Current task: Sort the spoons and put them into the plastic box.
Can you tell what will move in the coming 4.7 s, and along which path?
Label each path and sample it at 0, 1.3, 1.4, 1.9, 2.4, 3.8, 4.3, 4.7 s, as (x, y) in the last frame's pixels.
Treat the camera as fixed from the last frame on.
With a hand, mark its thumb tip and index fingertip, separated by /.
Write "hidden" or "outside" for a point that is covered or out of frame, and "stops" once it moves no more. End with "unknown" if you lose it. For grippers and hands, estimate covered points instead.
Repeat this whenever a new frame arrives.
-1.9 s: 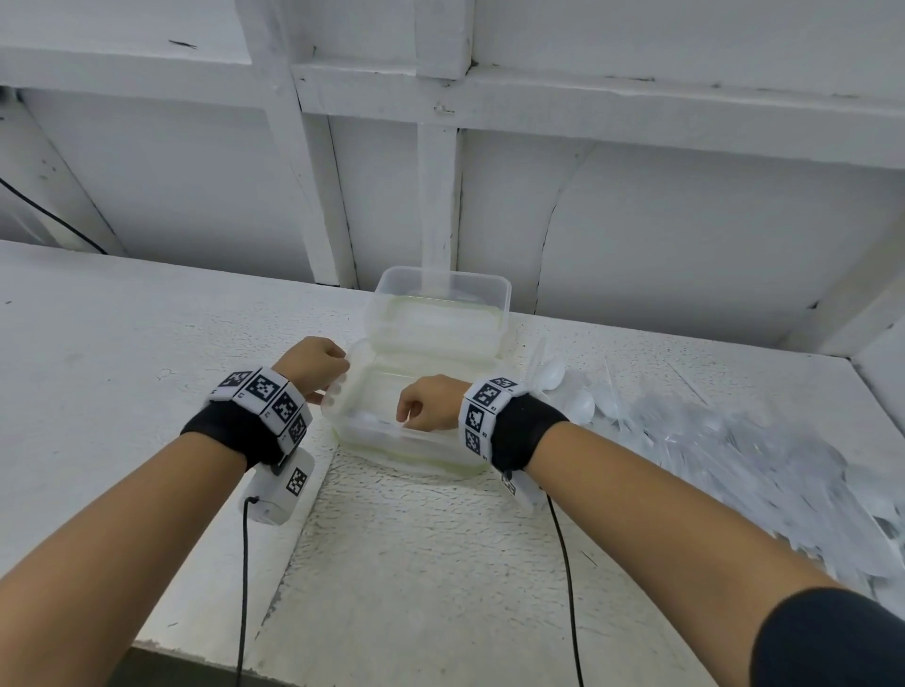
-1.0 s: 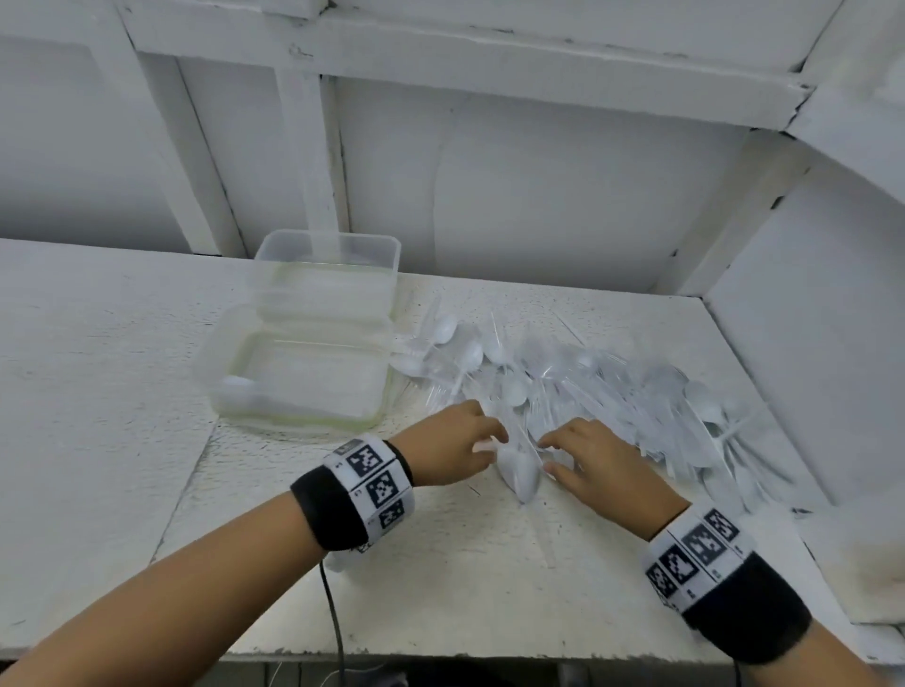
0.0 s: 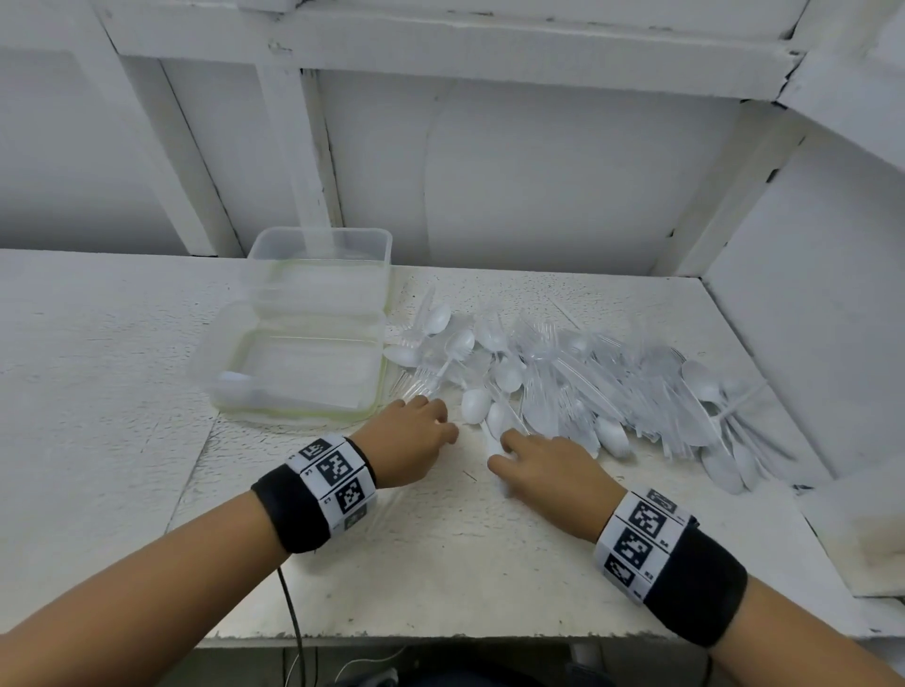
stack of white plastic spoons: hidden (496, 411) (447, 372) (464, 380) (523, 426) (432, 306) (420, 322) (456, 351)
small bunch of white plastic spoons: hidden (581, 361) (560, 402) (543, 469) (624, 373) (538, 452) (521, 456) (527, 437)
left hand: (439, 435)/(459, 427) (478, 427)/(468, 440) (446, 401)/(439, 415) (435, 393)/(447, 401) (501, 415)/(511, 404) (440, 291)/(454, 303) (438, 342)/(438, 333) (468, 376)/(458, 374)
right hand: (554, 510)/(516, 475) (575, 380)/(556, 373) (553, 416)/(537, 399) (564, 489)/(559, 485) (607, 357)/(595, 355) (547, 447)/(538, 436) (577, 483)/(565, 462) (535, 429)/(550, 430)

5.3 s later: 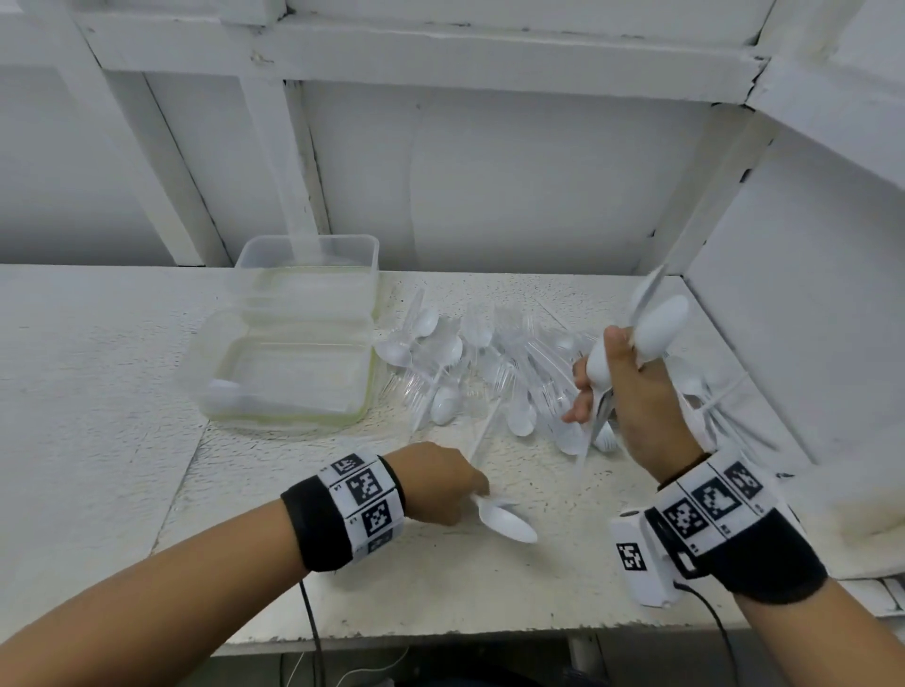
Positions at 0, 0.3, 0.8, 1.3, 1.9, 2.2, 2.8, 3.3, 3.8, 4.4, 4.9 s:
stack of white plastic spoons: (498, 517) (496, 499) (459, 458) (426, 372) (426, 351) (462, 393) (447, 406) (424, 384) (437, 410) (447, 404) (427, 418)
small bunch of white plastic spoons: (629, 347) (580, 370) (553, 401) (480, 399) (502, 395) (500, 362) (500, 362) (497, 355) (474, 344) (448, 353) (457, 358)
left hand: (461, 501)/(488, 490) (471, 486)/(471, 464) (433, 460)/(423, 467) (431, 402)/(418, 411) (411, 345)/(445, 378) (444, 375)/(447, 396) (451, 368)/(472, 384) (422, 372)/(433, 371) (447, 361)/(471, 378) (441, 357)/(484, 383) (413, 347)/(441, 358)
right hand: (611, 321)/(597, 349) (547, 372)/(555, 360) (521, 407)/(521, 401) (460, 421)/(463, 419) (481, 387)/(486, 381) (461, 371)/(462, 371) (464, 363)/(455, 359) (482, 352)/(494, 357) (449, 359)/(450, 384) (445, 367)/(440, 401) (465, 380)/(449, 352)

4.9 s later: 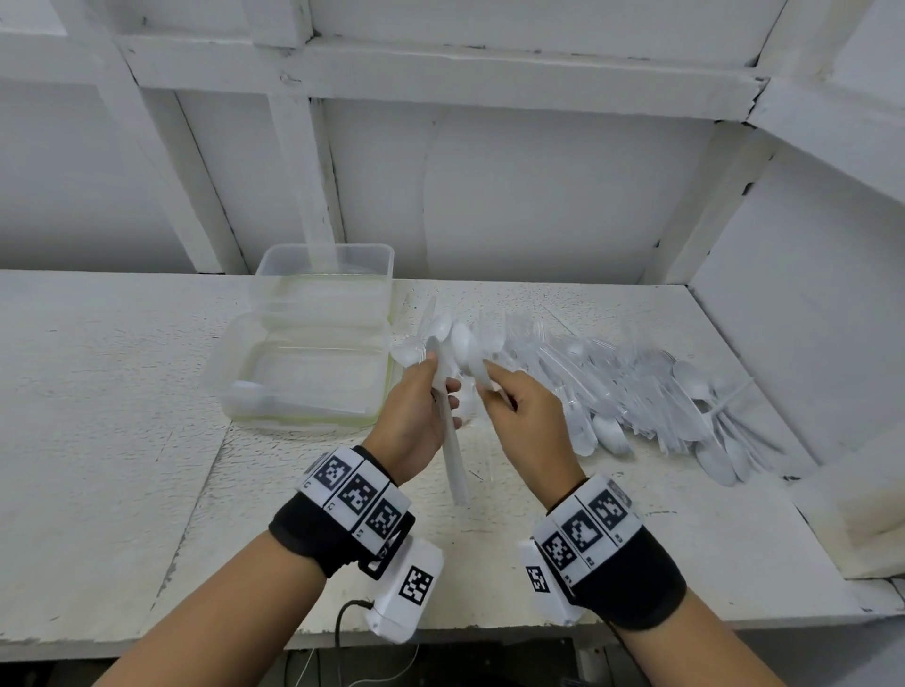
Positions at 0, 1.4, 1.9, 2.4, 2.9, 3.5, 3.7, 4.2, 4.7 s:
stack of white plastic spoons: (447, 418) (447, 416) (405, 348) (272, 332) (264, 382) (275, 383) (274, 383) (295, 384) (295, 384)
left hand: (434, 349)/(459, 361) (428, 338)/(448, 353) (382, 322)/(411, 342) (222, 329)/(211, 335) (222, 332)/(231, 345) (222, 336)/(229, 347) (221, 331)/(228, 341) (211, 307)/(211, 306) (458, 381)/(464, 383)
right hand: (484, 381)/(468, 354) (442, 383)/(434, 363) (418, 361)/(412, 333) (301, 335)/(296, 326) (286, 388)/(289, 383) (303, 386)/(300, 381) (302, 385)/(295, 376) (305, 353)/(302, 341) (530, 375)/(518, 360)

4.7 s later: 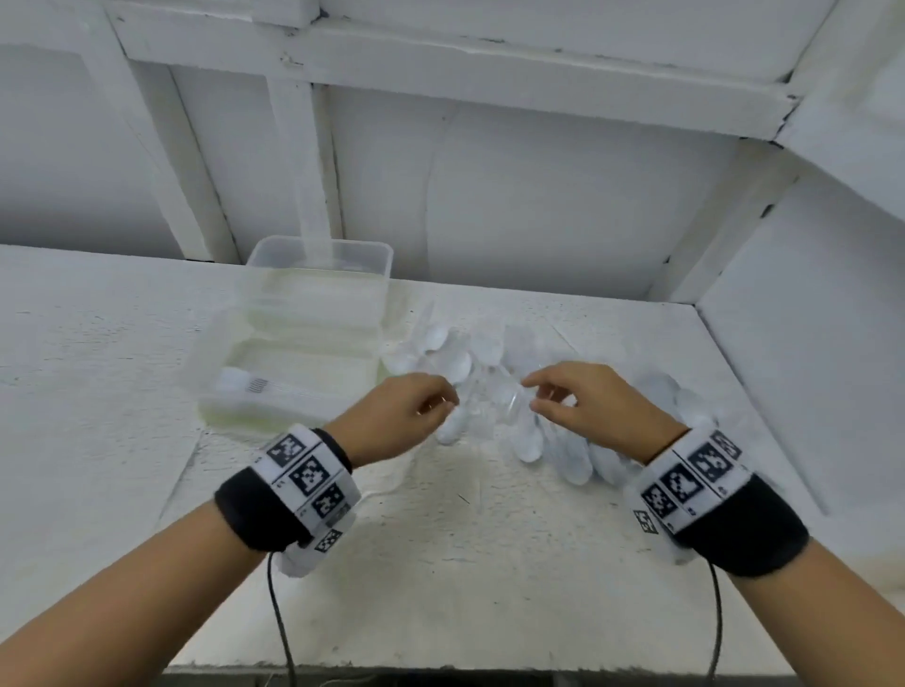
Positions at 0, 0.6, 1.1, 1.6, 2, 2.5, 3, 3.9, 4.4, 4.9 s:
second stack of white plastic spoons: hidden hidden (575, 457) (575, 456) (488, 395) (485, 383) (532, 454) (542, 495) (542, 475) (468, 364)
second small bunch of white plastic spoons: hidden (525, 445) (667, 391) (640, 416) (613, 465) (547, 474) (646, 412) (668, 386) (629, 456) (583, 506)
left hand: (452, 400)/(458, 402) (493, 443)/(496, 436) (566, 478)/(581, 463) (554, 492)/(552, 485) (477, 372)/(477, 387) (501, 377)/(503, 378) (538, 467)/(538, 449) (521, 472)/(529, 471) (557, 480)/(543, 470) (489, 331)/(480, 346)
right hand: (529, 399)/(517, 381) (533, 486)/(534, 475) (683, 359)/(672, 372) (629, 429)/(620, 406) (606, 471)/(608, 460) (564, 507)/(569, 491) (636, 372)/(625, 394) (626, 381)/(608, 395) (604, 463)/(601, 422) (588, 511)/(589, 506)

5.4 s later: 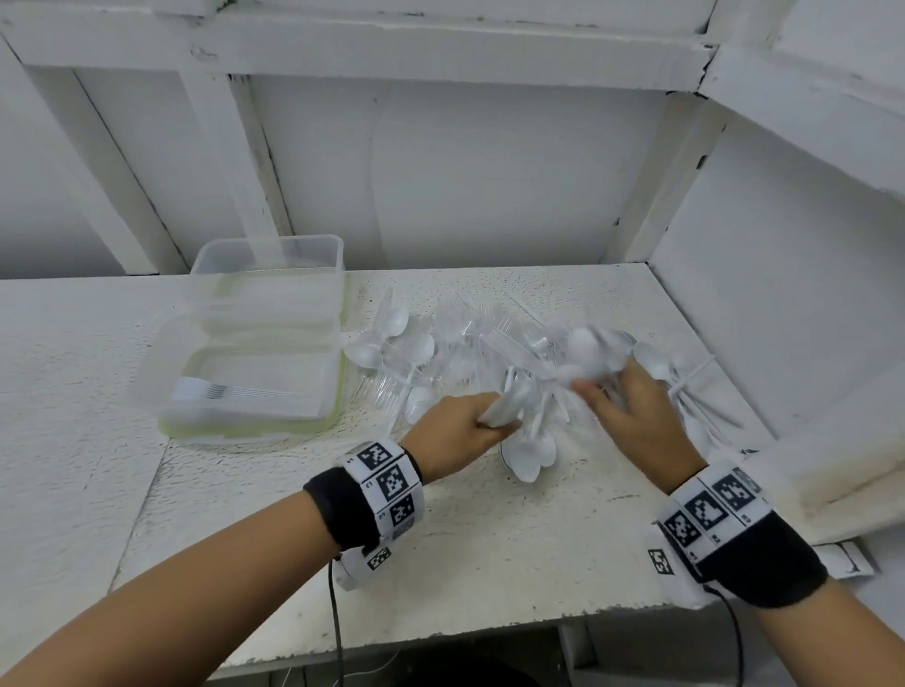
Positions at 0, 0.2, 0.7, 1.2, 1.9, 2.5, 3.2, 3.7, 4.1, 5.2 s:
second stack of white plastic spoons: (506, 407) (531, 474) (472, 412) (371, 363) (350, 392) (348, 383) (342, 372) (340, 370) (349, 379) (394, 390)
second small bunch of white plastic spoons: (594, 357) (628, 333) (589, 345) (445, 352) (427, 362) (420, 353) (415, 377) (403, 374) (417, 356) hidden
left hand: (521, 418)/(505, 434) (529, 480)/(528, 460) (483, 414)/(475, 421) (404, 377)/(411, 361) (402, 346)/(404, 368) (402, 347)/(396, 372) (390, 352)/(402, 370) (383, 341)/(398, 357) (325, 330)/(386, 353) (380, 346)/(399, 336)
right hand: (568, 378)/(576, 378) (605, 341)/(599, 342) (572, 352)/(570, 351) (442, 372)/(453, 397) (406, 373)/(391, 387) (418, 372)/(408, 377) (442, 371)/(428, 363) (406, 391)/(392, 358) (439, 378)/(423, 356) (421, 382)/(404, 353)

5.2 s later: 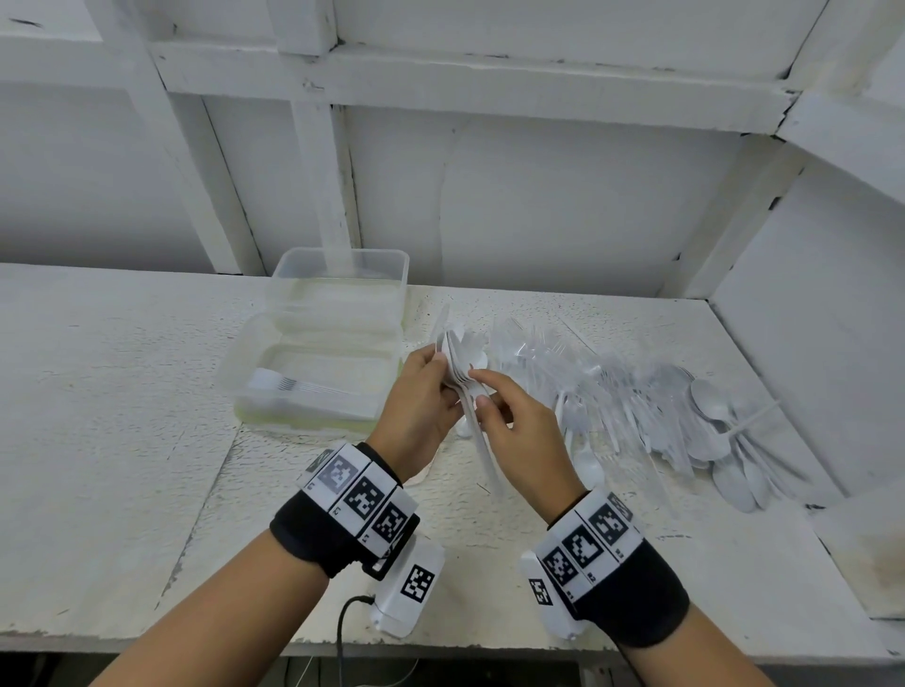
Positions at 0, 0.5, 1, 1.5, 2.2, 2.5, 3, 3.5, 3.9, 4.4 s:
second stack of white plastic spoons: (465, 397) (474, 381) (448, 381) (348, 344) (278, 364) (278, 368) (284, 370) (347, 375) stops
left hand: (445, 356)/(463, 349) (461, 361)/(475, 361) (435, 363)/(437, 351) (304, 336)/(314, 336) (219, 365)/(233, 370) (219, 366)/(235, 370) (218, 363)/(232, 368) (352, 345)/(365, 342) (544, 453)/(554, 448) (514, 514)/(532, 501)
right hand: (482, 394)/(467, 366) (476, 401)/(471, 368) (462, 405)/(459, 371) (384, 355)/(375, 343) (306, 372)/(307, 363) (309, 373)/(311, 371) (316, 375)/(311, 369) (415, 352)/(406, 337) (609, 476)/(588, 459) (613, 491)/(596, 471)

